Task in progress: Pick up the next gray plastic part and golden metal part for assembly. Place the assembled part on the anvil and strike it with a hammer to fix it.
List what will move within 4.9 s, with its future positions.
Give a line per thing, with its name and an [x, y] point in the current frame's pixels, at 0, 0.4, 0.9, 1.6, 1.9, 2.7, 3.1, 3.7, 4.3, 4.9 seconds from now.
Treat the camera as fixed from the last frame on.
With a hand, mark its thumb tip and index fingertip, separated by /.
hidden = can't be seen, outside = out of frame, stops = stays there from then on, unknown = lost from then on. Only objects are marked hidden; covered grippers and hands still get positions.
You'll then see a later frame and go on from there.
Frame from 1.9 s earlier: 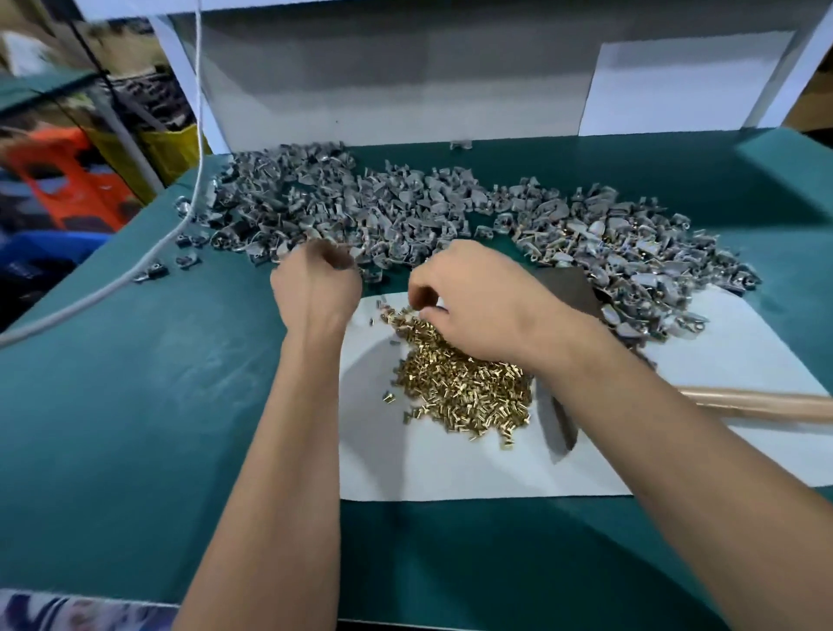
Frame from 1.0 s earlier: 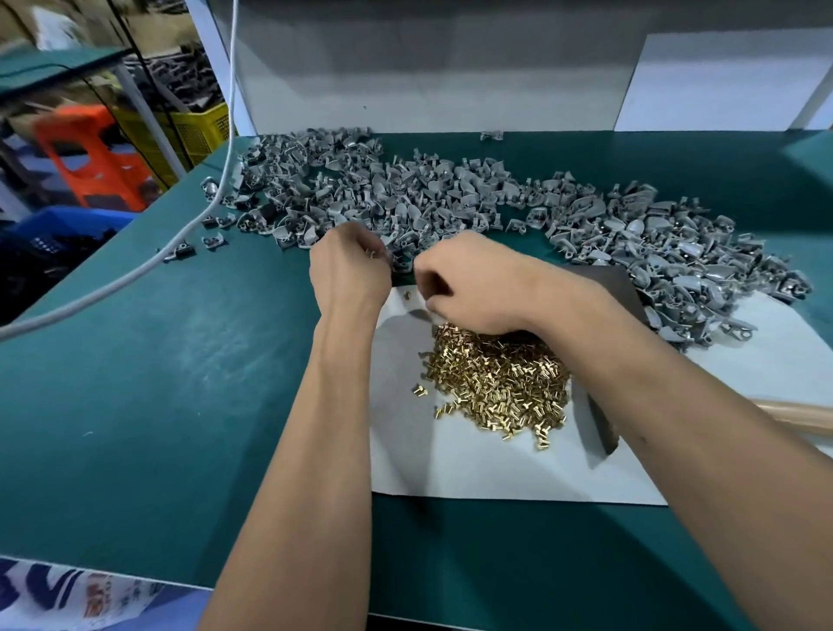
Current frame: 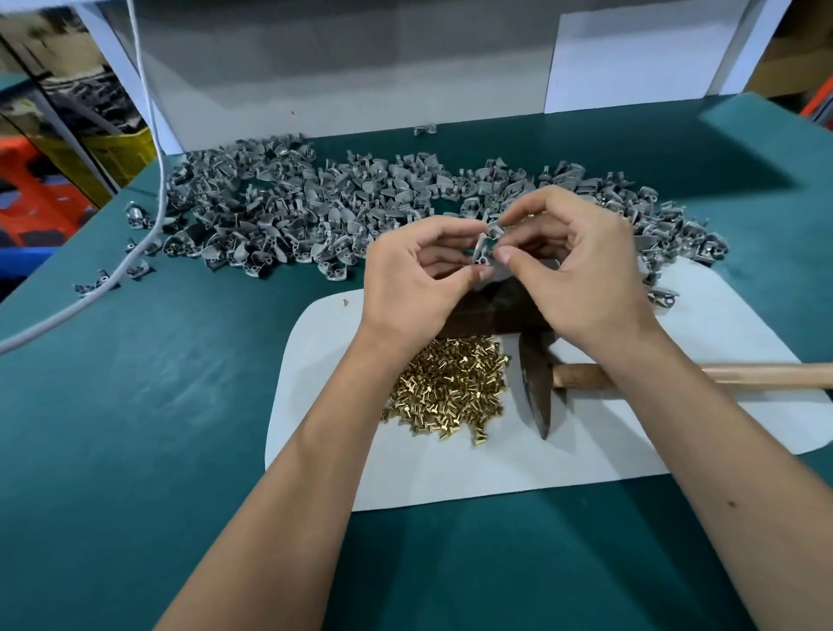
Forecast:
wooden-handled hammer: [592, 376] [592, 376] [592, 376] [592, 376] [592, 376] [592, 376] [592, 376] [643, 383] [650, 262] [677, 246]
gray plastic part: [487, 246] [487, 253] [485, 258] [487, 257] [485, 241] [485, 254] [502, 277] stops
small golden rivet: [493, 251] hidden hidden hidden hidden hidden [505, 277] stops
left hand: [493, 275]/[486, 229] [491, 280]/[485, 244] [490, 286]/[481, 252] [477, 247]/[480, 243] [488, 269]/[481, 229] [493, 282]/[483, 247] [491, 281]/[492, 270] [485, 291]/[480, 282] stops
right hand: [501, 250]/[502, 223] [501, 252]/[503, 234] [500, 262]/[511, 255] [499, 245]/[497, 240] [501, 242]/[501, 241] [500, 254]/[495, 255] [518, 270]/[509, 267] [558, 388]/[556, 372] [535, 233]/[554, 261] [545, 197]/[545, 203]

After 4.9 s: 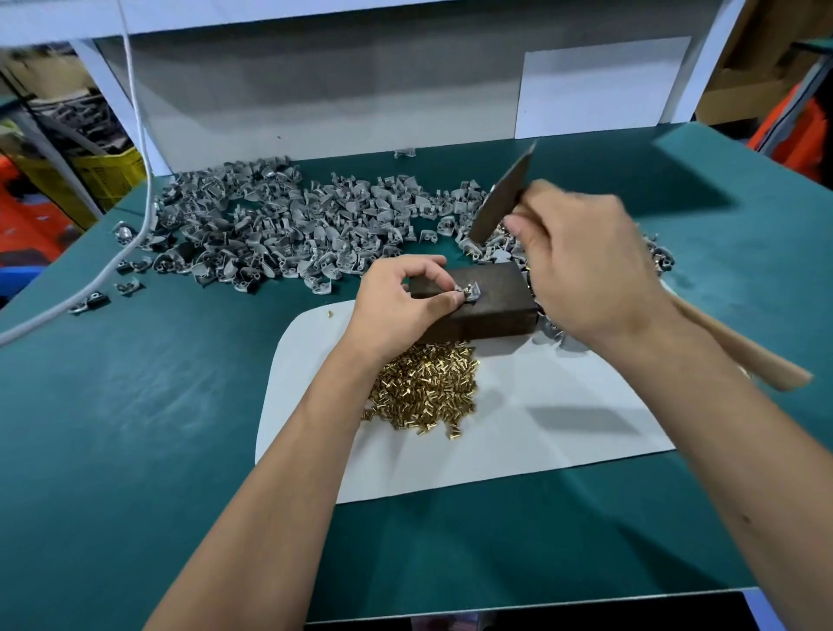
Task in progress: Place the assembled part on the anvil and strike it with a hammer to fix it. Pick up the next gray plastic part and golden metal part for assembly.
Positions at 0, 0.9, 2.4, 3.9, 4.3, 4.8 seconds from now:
wooden-handled hammer: [599, 258] [594, 263] [575, 374] stops
gray plastic part: hidden hidden hidden [336, 280] [289, 260] [278, 258]
left hand: [461, 299]/[455, 294] [458, 299]/[452, 293] [457, 294]/[460, 297] [315, 293]/[338, 273] [293, 270]/[289, 252] [277, 267]/[274, 259]
right hand: [504, 217]/[506, 222] [510, 214]/[517, 227] [494, 306]/[500, 292] [463, 265]/[468, 265] [354, 300]/[349, 299] [346, 293]/[326, 298]

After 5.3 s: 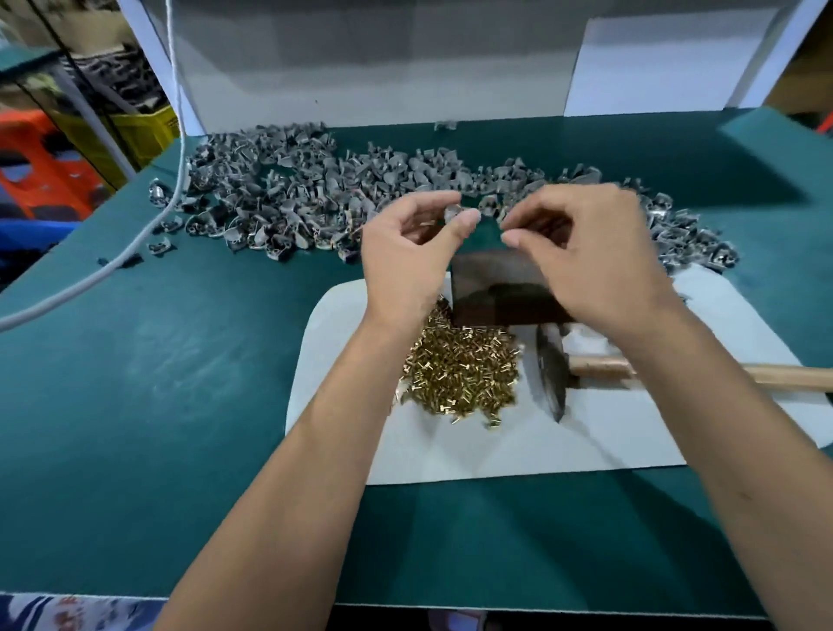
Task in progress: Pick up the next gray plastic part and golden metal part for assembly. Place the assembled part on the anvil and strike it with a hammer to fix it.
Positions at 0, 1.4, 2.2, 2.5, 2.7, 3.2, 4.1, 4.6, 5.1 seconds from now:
wooden-handled hammer: [612, 370] [612, 370] [612, 370] [612, 370] [612, 370] [612, 370] [673, 370] [672, 233] [673, 274]
gray plastic part: [454, 216] [517, 259] [513, 236] [511, 238] [511, 240] [516, 251] [509, 269] stops
left hand: [469, 218]/[456, 203] [523, 283]/[518, 242] [509, 254]/[506, 227] [511, 264]/[506, 227] [511, 265]/[507, 230] [514, 280]/[508, 245] [501, 273]/[505, 261] [499, 279]/[506, 268] [498, 280]/[505, 267]
right hand: [506, 231]/[500, 226] [531, 259]/[547, 246] [531, 239]/[527, 237] [530, 242]/[526, 237] [530, 244]/[526, 240] [529, 255]/[527, 252] [570, 387]/[577, 358] [573, 204]/[576, 234] [533, 224]/[534, 237]

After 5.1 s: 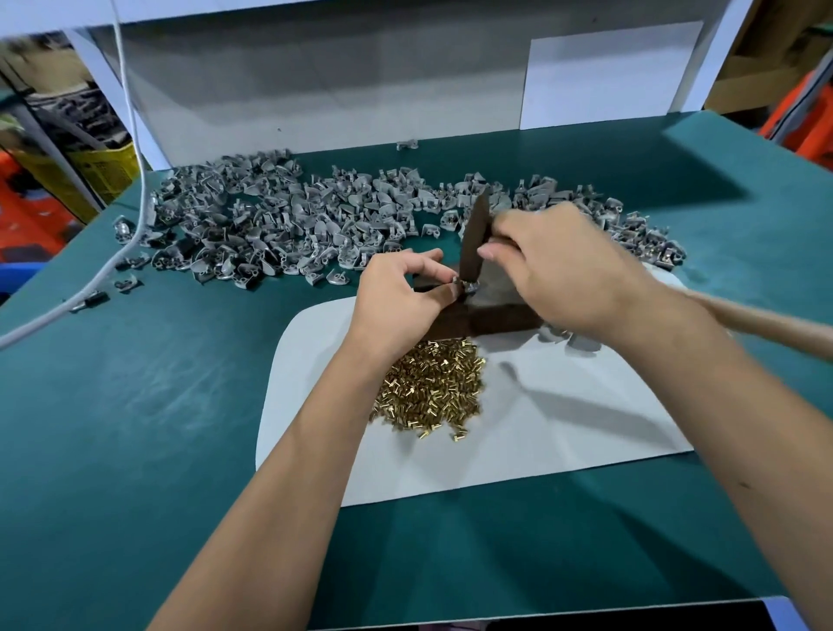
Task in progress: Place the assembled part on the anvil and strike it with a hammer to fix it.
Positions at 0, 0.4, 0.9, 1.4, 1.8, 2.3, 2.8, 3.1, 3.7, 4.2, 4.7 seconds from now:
wooden-handled hammer: [605, 280] [607, 259] [607, 290] [610, 263] [621, 296] [608, 364] [608, 364] [608, 364] [596, 301] [608, 271] [596, 286]
gray plastic part: [465, 286] [468, 282] [466, 284] [468, 282] [464, 280] [466, 284] [471, 285] [449, 260] [457, 280] stops
left hand: [458, 293]/[462, 280] [457, 295]/[462, 285] [456, 292]/[462, 281] [458, 291]/[461, 283] [454, 281]/[457, 280] [455, 283]/[462, 282] [459, 276]/[465, 276] [438, 254]/[441, 248] [444, 272]/[456, 255] [444, 272]/[450, 259] [437, 274]/[450, 261]
right hand: [481, 239]/[485, 251] [496, 205]/[498, 215] [485, 240]/[495, 257] [493, 206]/[501, 223] [510, 284]/[527, 284] [510, 338]/[528, 330] [466, 294]/[473, 278] [525, 345]/[535, 337] [521, 253]/[539, 285] [493, 229]/[498, 230] [481, 243]/[487, 245]

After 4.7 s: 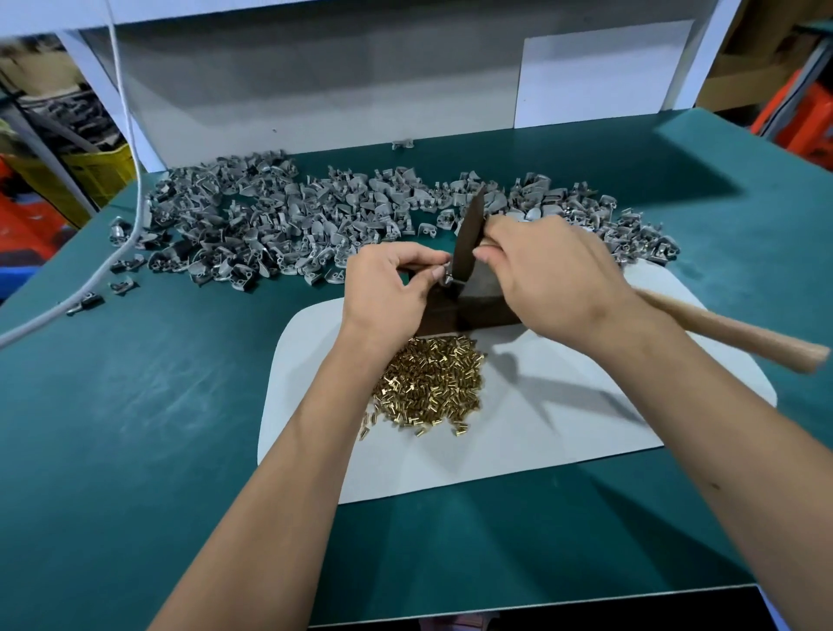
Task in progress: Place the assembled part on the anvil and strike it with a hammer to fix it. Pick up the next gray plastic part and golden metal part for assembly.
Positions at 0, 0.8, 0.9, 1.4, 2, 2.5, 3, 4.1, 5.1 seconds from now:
wooden-handled hammer: [592, 281] [609, 274] [601, 253] [618, 308] [560, 380] stops
gray plastic part: [449, 276] [463, 280] [462, 278] [461, 277] [474, 276] hidden hidden hidden hidden
white work mat: [521, 403] [521, 403] [521, 403] [521, 403] [521, 403] [541, 409] [534, 413] [521, 461] [521, 461]
left hand: [435, 272]/[447, 259] [450, 279]/[452, 274] [452, 280]/[453, 273] [449, 274]/[455, 273] [459, 274]/[461, 273] [390, 237]/[393, 268] [403, 242]/[399, 287] [330, 261]/[339, 255] [305, 298]/[318, 281]
right hand: [478, 241]/[484, 242] [494, 226]/[504, 236] [508, 194]/[516, 200] [521, 322]/[530, 313] [469, 287]/[467, 261] [634, 236]/[626, 226] [633, 241]/[621, 229] [526, 227]/[515, 225] [349, 345]/[333, 357]

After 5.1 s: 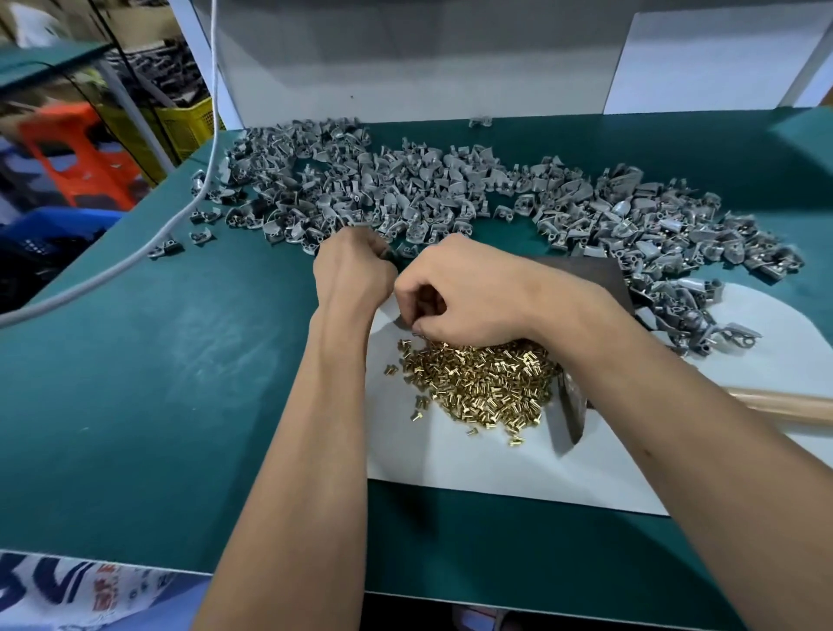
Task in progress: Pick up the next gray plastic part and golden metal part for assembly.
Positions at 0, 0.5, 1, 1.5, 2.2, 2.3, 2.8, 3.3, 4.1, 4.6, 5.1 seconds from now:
gray plastic part: hidden hidden [539, 239] [556, 237] [559, 236] [556, 239] [552, 247] [555, 252] [573, 238] [570, 241] [564, 248]
left hand: [376, 269]/[389, 254] [384, 260]/[395, 260] [540, 252]/[554, 229] [545, 256]/[548, 257] [563, 261]/[558, 233] [562, 264]/[554, 237] [550, 277]/[545, 241] [557, 283]/[549, 250] [566, 267]/[555, 229] [566, 263]/[555, 247] [572, 273]/[550, 247]
right hand: [423, 322]/[406, 332] [452, 270]/[459, 268] [571, 240]/[561, 229] [581, 245]/[573, 233] [572, 242]/[579, 223] [571, 244]/[574, 227] [573, 250]/[571, 241] [575, 255]/[576, 246] [593, 235]/[590, 235] [590, 239]/[587, 241] [583, 246]/[578, 244]

